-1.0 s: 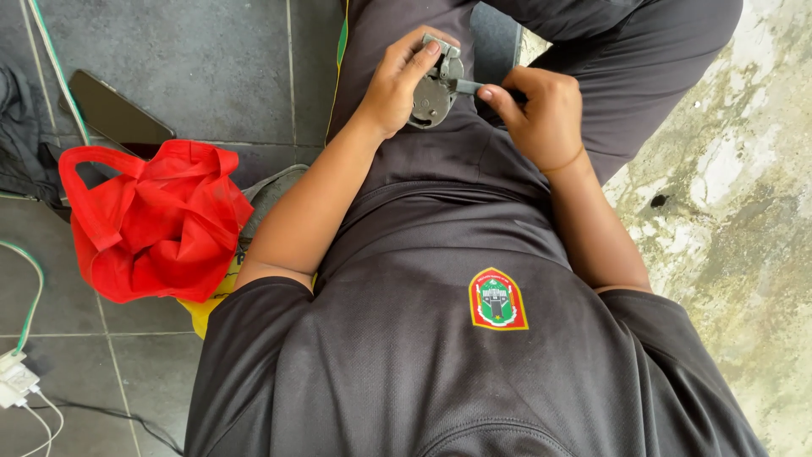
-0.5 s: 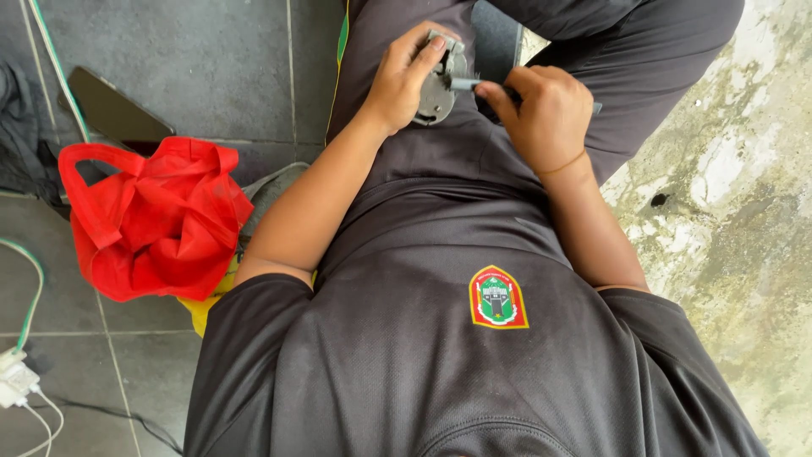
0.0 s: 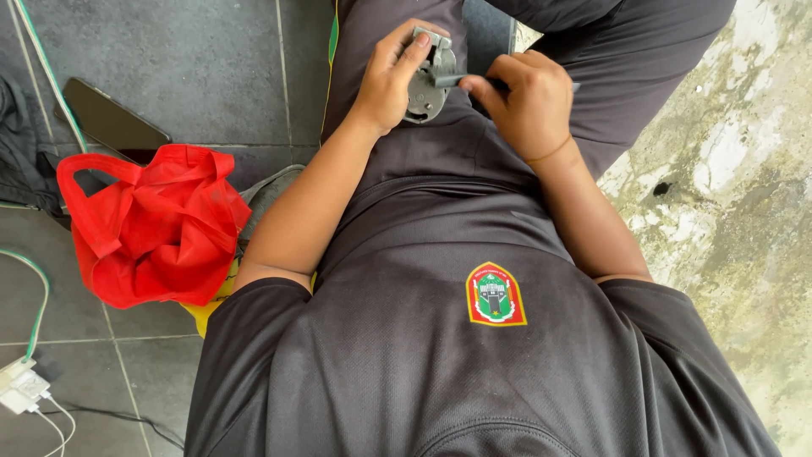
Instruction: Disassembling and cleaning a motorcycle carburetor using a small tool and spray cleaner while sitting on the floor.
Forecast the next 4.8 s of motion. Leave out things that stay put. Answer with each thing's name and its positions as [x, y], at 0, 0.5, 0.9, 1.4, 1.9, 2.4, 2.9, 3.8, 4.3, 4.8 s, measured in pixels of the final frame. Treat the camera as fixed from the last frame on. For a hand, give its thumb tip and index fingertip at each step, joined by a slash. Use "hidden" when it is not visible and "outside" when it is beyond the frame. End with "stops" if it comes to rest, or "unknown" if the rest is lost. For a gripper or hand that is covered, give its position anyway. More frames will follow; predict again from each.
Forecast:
small gray cleaning brush: [505, 84] [510, 79] [517, 75] [525, 57] [526, 62] [510, 61] [491, 88] [522, 67] [516, 74] [499, 94]
left hand: [428, 34]/[447, 45] [423, 31]/[443, 40] [424, 36]/[443, 44] [418, 29]/[441, 44] [420, 36]/[447, 48] [420, 41]/[450, 51] [418, 37]/[445, 43] [426, 43]/[447, 30] [424, 37]/[447, 26] [426, 41]/[445, 34]
right hand: [460, 79]/[496, 87] [467, 73]/[510, 91] [466, 73]/[506, 84] [484, 52]/[523, 70] [482, 56]/[525, 74] [461, 78]/[505, 69] [439, 107]/[486, 99] [473, 72]/[510, 74] [458, 83]/[500, 89] [446, 104]/[492, 106]

